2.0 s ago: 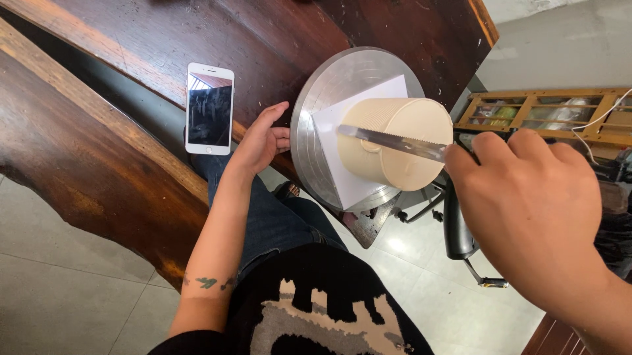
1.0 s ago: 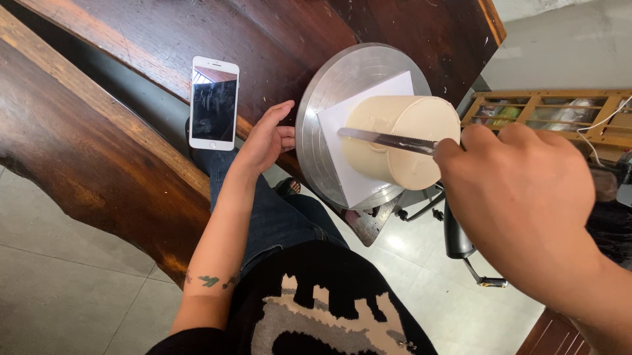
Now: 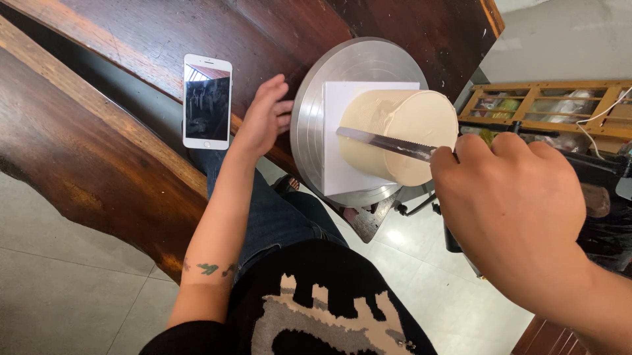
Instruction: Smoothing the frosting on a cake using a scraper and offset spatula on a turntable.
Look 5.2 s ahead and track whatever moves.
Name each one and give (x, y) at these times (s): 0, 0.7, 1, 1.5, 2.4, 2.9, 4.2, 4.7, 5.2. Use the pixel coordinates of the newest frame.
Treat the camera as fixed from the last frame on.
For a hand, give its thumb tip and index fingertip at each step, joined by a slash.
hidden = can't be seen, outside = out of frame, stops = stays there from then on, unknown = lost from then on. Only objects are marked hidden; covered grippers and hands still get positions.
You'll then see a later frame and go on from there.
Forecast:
long serrated knife: (409, 149) (407, 155) (406, 156) (408, 155) (409, 161) (408, 164) (468, 172) (482, 144) (458, 161)
left hand: (278, 88)/(287, 79) (291, 95)/(300, 98) (277, 85)/(287, 76) (274, 85)/(285, 77) (268, 81)/(284, 72) (271, 82)/(287, 77) (269, 85)/(290, 82) stops
right hand: (466, 174)/(469, 184) (467, 180)/(465, 191) (468, 179)/(464, 188) (471, 177)/(467, 188) (472, 183)/(470, 199) (471, 185)/(469, 201) (530, 206)/(529, 183) (542, 180)/(545, 162) (528, 190)/(519, 169)

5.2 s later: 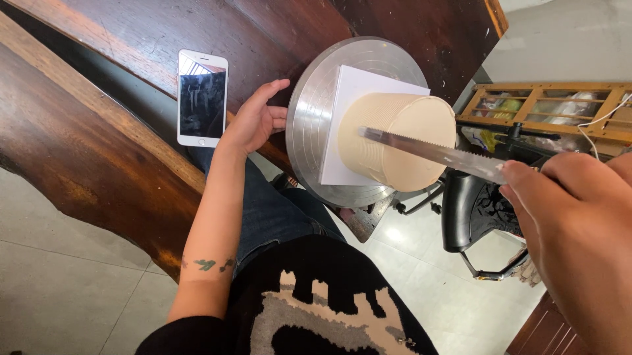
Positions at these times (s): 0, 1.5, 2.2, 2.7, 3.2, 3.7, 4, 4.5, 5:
long serrated knife: (459, 160) (407, 146) (406, 154) (404, 161) (405, 165) (408, 167) (440, 173) (487, 150) (465, 124)
round metal turntable: (359, 122) (359, 119) (359, 117) (358, 116) (358, 116) (358, 115) (357, 117) (362, 107) (362, 107)
cream-frosted cake on white board: (397, 141) (395, 136) (396, 134) (396, 132) (397, 129) (397, 128) (397, 130) (406, 113) (406, 113)
left hand: (271, 84)/(290, 81) (270, 83)/(288, 77) (271, 74)/(290, 67) (271, 70)/(288, 63) (270, 68)/(284, 65) (269, 72)/(288, 73) (266, 72)/(286, 71) (268, 73)/(285, 72) (266, 78)/(269, 64)
right hand: (529, 190)/(521, 169) (468, 166)/(469, 186) (470, 177)/(469, 194) (469, 181)/(467, 202) (467, 186)/(465, 201) (468, 190)/(469, 205) (503, 192)/(493, 182) (566, 177)/(564, 156) (538, 147)/(538, 141)

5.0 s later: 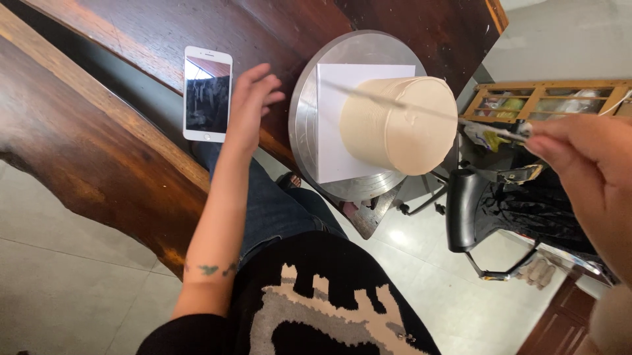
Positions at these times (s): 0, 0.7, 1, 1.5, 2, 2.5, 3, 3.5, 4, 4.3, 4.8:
long serrated knife: (459, 120) (307, 134) (287, 128) (317, 116) (345, 153) (360, 183) (355, 187) (357, 185) (349, 182) (308, 159) (254, 118)
small offset spatula: hidden hidden (404, 170) (398, 170) (423, 177) (464, 189) (452, 173) (437, 179) (401, 189) (380, 206) (449, 130)
left hand: (266, 82)/(270, 69) (367, 201)/(373, 194) (322, 198)/(328, 189) (311, 202)/(319, 193) (308, 217)/(315, 211) (317, 237)/(316, 248) (306, 239)/(311, 229) (310, 240)/(314, 228) (303, 238)/(306, 224) (280, 210)/(285, 201) (269, 161)/(279, 156)
right hand: (532, 141)/(533, 134) (419, 196)/(423, 195) (397, 180)/(408, 175) (388, 186)/(403, 174) (411, 198)/(414, 188) (463, 214)/(470, 205) (465, 199)/(471, 191) (451, 198)/(456, 190) (420, 205)/(421, 198) (411, 212)/(410, 207) (519, 142)/(501, 140)

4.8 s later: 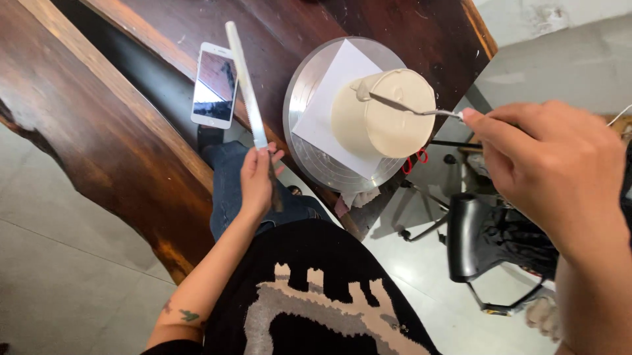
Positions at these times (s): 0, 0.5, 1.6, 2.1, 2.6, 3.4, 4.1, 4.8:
long serrated knife: (253, 110) (262, 103) (268, 102) (265, 100) (265, 100) (275, 100) stops
small offset spatula: (430, 112) (377, 94) (369, 113) (370, 108) (386, 80) (442, 127) (420, 128) (432, 121)
left hand: (263, 152)/(274, 150) (269, 143)/(280, 141) (274, 146)/(285, 146) (272, 145)/(283, 145) (272, 144)/(284, 145) (280, 145)/(289, 147) (283, 146)/(293, 148) (285, 144)/(294, 147)
right hand: (496, 122)/(478, 119) (418, 90)/(419, 102) (410, 112)/(412, 124) (415, 108)/(415, 121) (432, 82)/(419, 69) (455, 165)/(458, 148) (440, 162)/(443, 146) (445, 157)/(448, 138)

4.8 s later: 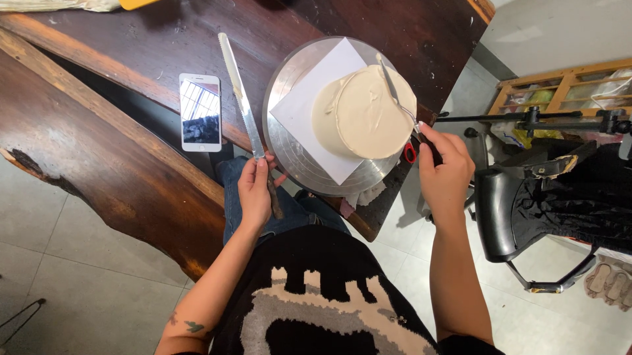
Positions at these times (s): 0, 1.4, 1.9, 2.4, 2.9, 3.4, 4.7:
long serrated knife: (247, 116) (236, 121) (227, 108) (205, 88) (236, 117) (205, 91) (202, 102)
small offset spatula: (403, 108) (407, 107) (379, 114) (371, 145) (392, 112) (365, 143) (373, 140)
left hand: (262, 159)/(272, 159) (253, 163)/(262, 159) (245, 150)/(256, 147) (229, 132)/(239, 128) (253, 158)/(263, 156) (229, 133)/(241, 131) (228, 146)/(239, 143)
right hand: (424, 145)/(421, 124) (429, 145)/(425, 125) (411, 148)/(403, 129) (404, 168)/(396, 154) (422, 146)/(414, 127) (400, 165)/(388, 151) (409, 161)/(400, 149)

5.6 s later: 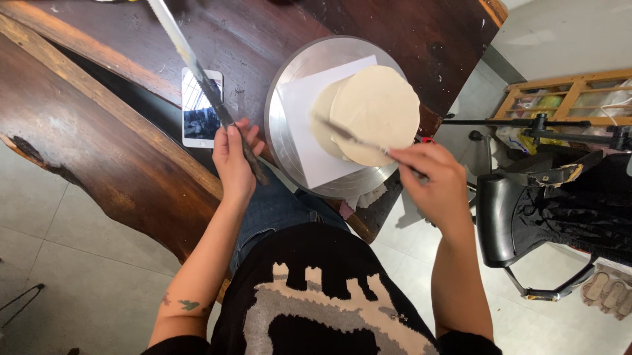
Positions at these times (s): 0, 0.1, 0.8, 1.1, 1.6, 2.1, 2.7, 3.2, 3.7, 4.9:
long serrated knife: (205, 85) (202, 84) (221, 99) (212, 86) (233, 111) (236, 109) (241, 109) (241, 108) (254, 116) (254, 118)
small offset spatula: (365, 144) (367, 151) (398, 124) (388, 150) (410, 133) (465, 150) (398, 172) (417, 171) (430, 148) (391, 161)
round metal turntable: (339, 117) (339, 117) (338, 117) (339, 116) (342, 116) (354, 122) stops
cream-frosted cake on white board: (366, 115) (367, 116) (369, 116) (370, 116) (375, 116) (386, 119) stops
left hand: (229, 127)/(241, 125) (227, 130)/(240, 128) (244, 143)/(255, 141) (235, 132)/(247, 130) (251, 151)/(263, 150) (254, 148)/(266, 148) (260, 150)/(270, 149) (265, 160)/(274, 156) (272, 162)/(281, 159) (271, 165)/(279, 162)
right hand: (404, 161)/(391, 149) (407, 166)/(395, 155) (429, 156)/(422, 140) (422, 176)/(415, 161) (436, 165)/(432, 149) (456, 191)/(467, 176) (389, 191)/(397, 184) (405, 187)/(416, 180) (440, 180)/(446, 168) (413, 188)/(412, 174)

